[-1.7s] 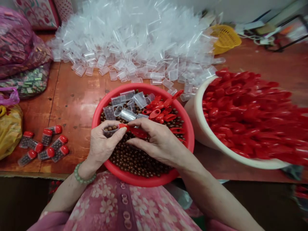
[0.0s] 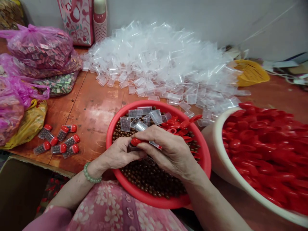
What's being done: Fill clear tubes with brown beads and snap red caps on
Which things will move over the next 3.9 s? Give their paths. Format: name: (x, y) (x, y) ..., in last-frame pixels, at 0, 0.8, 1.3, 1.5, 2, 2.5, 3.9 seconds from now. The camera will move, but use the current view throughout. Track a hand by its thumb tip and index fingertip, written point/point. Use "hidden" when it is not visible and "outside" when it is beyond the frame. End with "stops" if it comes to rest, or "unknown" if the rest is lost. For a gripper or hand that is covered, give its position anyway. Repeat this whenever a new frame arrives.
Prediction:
left hand: (153, 156)/(146, 156) (150, 153)/(140, 156) (152, 153)/(139, 156) (150, 154)/(138, 157) (154, 162)/(148, 158) (147, 161)/(143, 158) (136, 123)/(144, 147)
right hand: (138, 143)/(134, 142) (138, 143)/(131, 140) (139, 141)/(132, 137) (137, 142)/(131, 139) (137, 145)/(130, 143) (136, 147)/(127, 142) (128, 157)/(133, 128)

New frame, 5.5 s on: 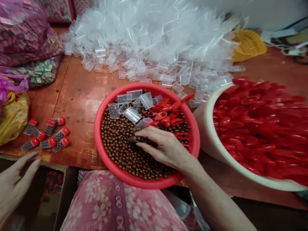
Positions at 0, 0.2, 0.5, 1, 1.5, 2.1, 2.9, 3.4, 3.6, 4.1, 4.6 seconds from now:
clear plastic tube: (134, 140) (132, 142) (135, 139) (130, 139) (127, 137) (120, 133) (122, 133) (120, 130) (118, 130) (119, 133) (127, 138)
red plastic cap: hidden hidden hidden hidden hidden hidden (151, 112) (139, 134) (135, 134) (133, 130) (134, 128)
right hand: (139, 142)/(135, 137) (137, 143)/(133, 136) (137, 143)/(134, 133) (133, 145)/(137, 144) (141, 142)/(144, 141) (141, 125)/(143, 122) (150, 119)/(146, 119) (144, 141)/(139, 139) (141, 140)/(134, 136) (134, 137)/(130, 126) (138, 131)/(131, 121)

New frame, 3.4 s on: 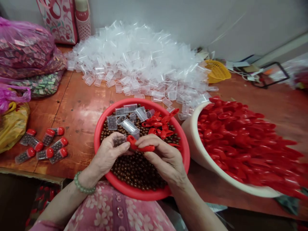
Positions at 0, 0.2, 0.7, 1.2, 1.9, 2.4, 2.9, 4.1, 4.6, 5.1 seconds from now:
clear plastic tube: (120, 141) (119, 141) (119, 144) (126, 148) (127, 149) (125, 148) (124, 155) (128, 155) hidden hidden
red plastic cap: (138, 145) (135, 144) (132, 141) (134, 139) (128, 142) (126, 140) (126, 145) (129, 147) hidden hidden
clear plastic tube: (136, 135) (136, 135) (136, 135) (136, 135) (136, 135) (136, 135) (136, 135) (136, 135) (136, 135) (132, 141)
left hand: (134, 145)/(128, 142) (132, 143)/(126, 140) (132, 145)/(128, 142) (140, 154)/(137, 149) (138, 156)/(136, 153) (139, 153)/(137, 153) (117, 130)/(141, 153) (125, 136)/(128, 152) unknown
right hand: (143, 152)/(138, 150) (139, 150)/(133, 147) (133, 147)/(130, 137) (137, 142)/(130, 132) (132, 146)/(122, 138) (119, 164)/(122, 134) (120, 158)/(121, 137) (124, 158)/(126, 140) (127, 139)/(131, 129) (130, 137)/(134, 136)

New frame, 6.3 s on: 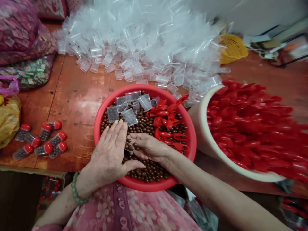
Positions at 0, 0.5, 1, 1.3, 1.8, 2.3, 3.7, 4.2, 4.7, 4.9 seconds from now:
clear plastic tube: (129, 148) (127, 142) (128, 139) (128, 143) (122, 135) (124, 136) (125, 140) (121, 133) (119, 130) (118, 130)
red plastic cap: hidden hidden hidden hidden hidden (159, 140) (135, 119) (136, 120) (138, 126) (137, 133)
left hand: (143, 164)/(127, 125) (135, 146)/(139, 140) (138, 151)/(139, 142) (138, 153)/(136, 144) (132, 149)/(132, 129) (129, 152)/(134, 128) (133, 146)/(134, 143) (138, 143)/(131, 134) (135, 137)/(127, 130) (136, 136)/(127, 130)
right hand: (128, 140)/(129, 145) (127, 143)/(123, 148) (148, 137)/(136, 133) (143, 140)/(128, 136) unknown

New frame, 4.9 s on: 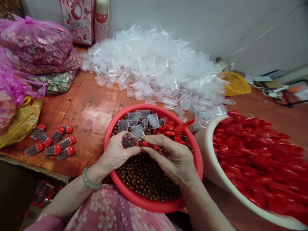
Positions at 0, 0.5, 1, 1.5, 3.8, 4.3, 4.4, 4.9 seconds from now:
clear plastic tube: (129, 141) (133, 143) (136, 146) (137, 144) hidden hidden hidden hidden
red plastic cap: (148, 146) (147, 144) (142, 139) (152, 136) hidden hidden hidden hidden
clear plastic tube: (138, 132) (138, 132) (138, 132) (138, 132) (138, 132) (138, 132) (137, 131) (137, 140)
left hand: (147, 149)/(138, 142) (147, 151)/(143, 145) (150, 155)/(143, 153) (149, 152)/(146, 147) unknown
right hand: (144, 148)/(143, 142) (151, 147)/(143, 138) (147, 142)/(138, 134) (154, 140)/(149, 131) (128, 173)/(117, 160) (132, 139)/(134, 128) (131, 136)/(134, 129) (146, 142)/(135, 142)

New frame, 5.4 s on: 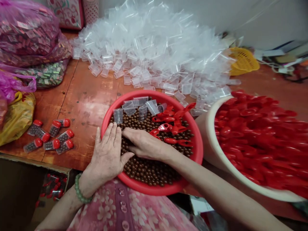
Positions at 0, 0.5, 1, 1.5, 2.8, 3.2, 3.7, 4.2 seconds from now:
clear plastic tube: (133, 135) (130, 141) (132, 142) (130, 141) (133, 142) (132, 141) (129, 138) (131, 137)
red plastic cap: hidden hidden hidden hidden (158, 138) (146, 145) (154, 144) (143, 142)
left hand: (129, 150)/(120, 128) (130, 150)/(122, 129) (137, 147)/(133, 128) (137, 144)/(138, 141) (142, 146)/(141, 141) (148, 148)/(143, 139) (144, 143)/(140, 137) (143, 143)/(139, 136)
right hand: (131, 145)/(122, 143) (132, 146)/(123, 136) (136, 150)/(128, 137) (139, 148)/(137, 142) (163, 144)/(151, 137) (147, 147)/(144, 158) (153, 144)/(164, 137) (140, 148)/(140, 125)

